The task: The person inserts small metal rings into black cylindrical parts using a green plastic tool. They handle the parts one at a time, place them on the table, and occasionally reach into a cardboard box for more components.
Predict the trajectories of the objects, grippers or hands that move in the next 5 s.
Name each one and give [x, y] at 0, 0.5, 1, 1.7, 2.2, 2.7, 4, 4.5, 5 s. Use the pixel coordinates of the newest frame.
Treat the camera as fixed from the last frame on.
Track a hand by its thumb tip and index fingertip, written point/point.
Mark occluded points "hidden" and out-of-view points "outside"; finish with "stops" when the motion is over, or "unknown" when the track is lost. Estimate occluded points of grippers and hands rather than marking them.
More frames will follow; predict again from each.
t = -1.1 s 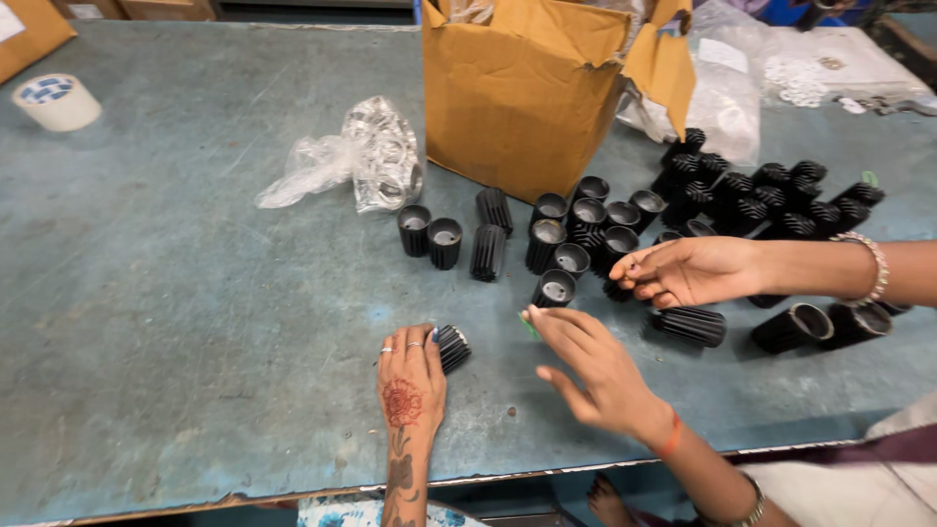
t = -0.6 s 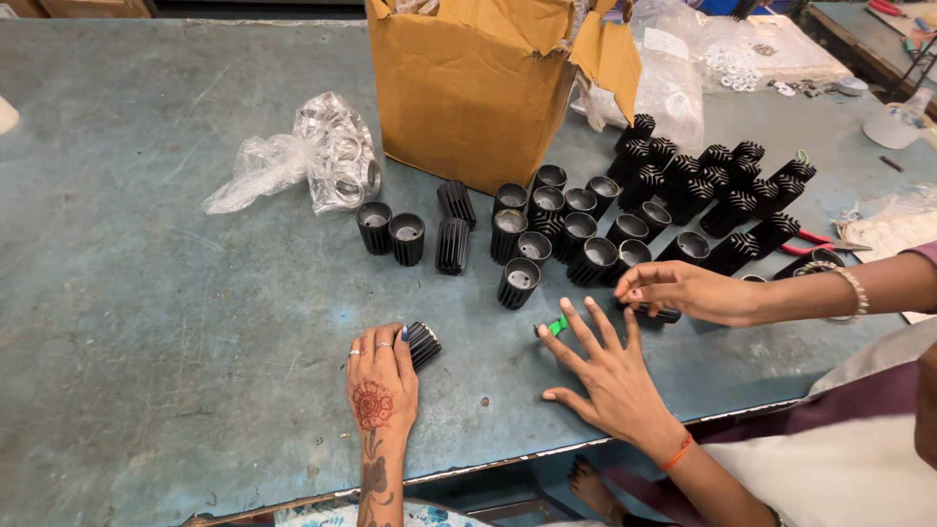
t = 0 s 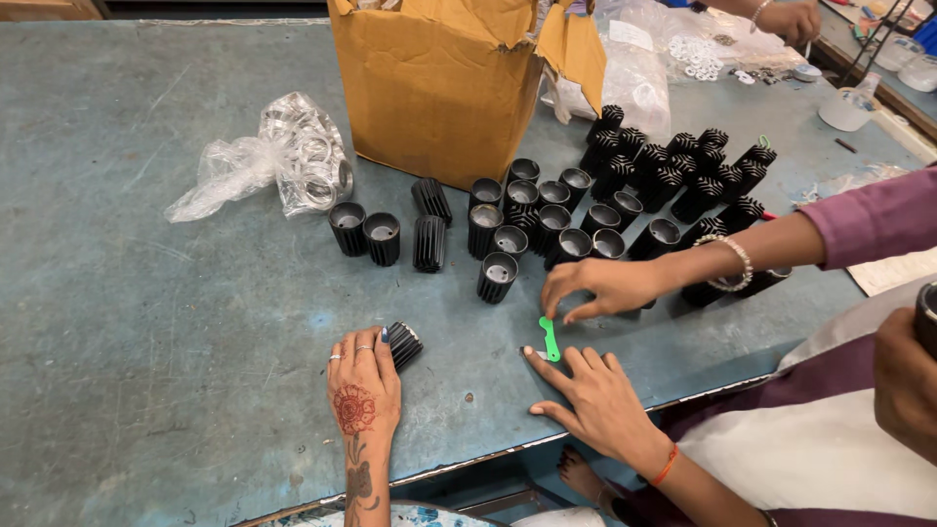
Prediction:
black ribbed cylindrical part: [400, 346] [400, 348] [396, 350] [410, 362] [418, 355] [420, 347] [393, 364] [469, 250] [470, 257]
left hand: [382, 338]/[380, 333] [383, 340]/[381, 334] [379, 342]/[377, 336] [427, 362]/[396, 335] [437, 354]/[409, 332] [442, 347]/[409, 317] [355, 338]/[356, 297] [381, 349]/[336, 327] [357, 380]/[324, 346]
right hand: [534, 409]/[525, 345] [532, 420]/[527, 347] [558, 439]/[576, 365] [532, 382]/[539, 349] outside outside [421, 362]/[377, 360] [463, 261]/[468, 256] [467, 269]/[467, 263]

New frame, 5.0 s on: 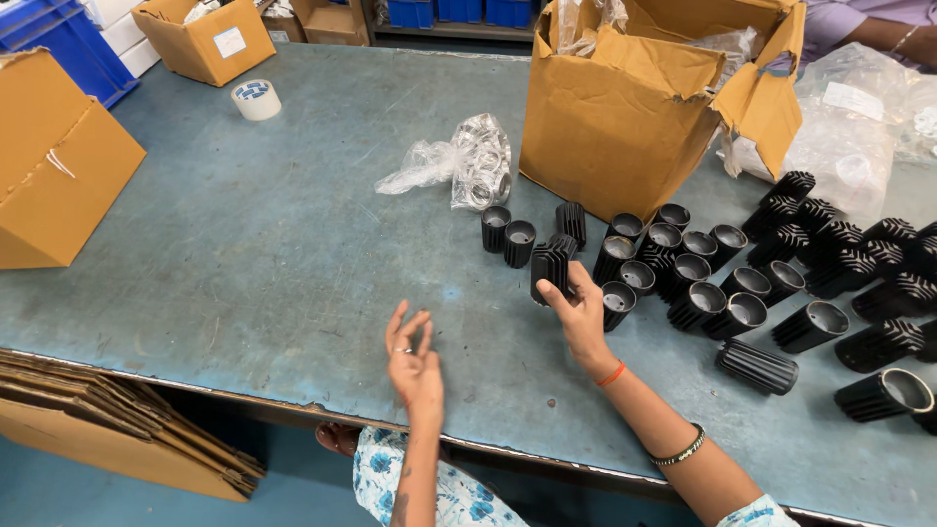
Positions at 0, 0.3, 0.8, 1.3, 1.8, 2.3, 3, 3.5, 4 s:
left hand: [428, 345]/[413, 308] [465, 355]/[438, 321] [494, 379]/[465, 330] [476, 364]/[445, 322] [466, 361]/[435, 325] [337, 478]/[327, 465] [305, 459]/[301, 449] [429, 445]/[404, 401] unknown

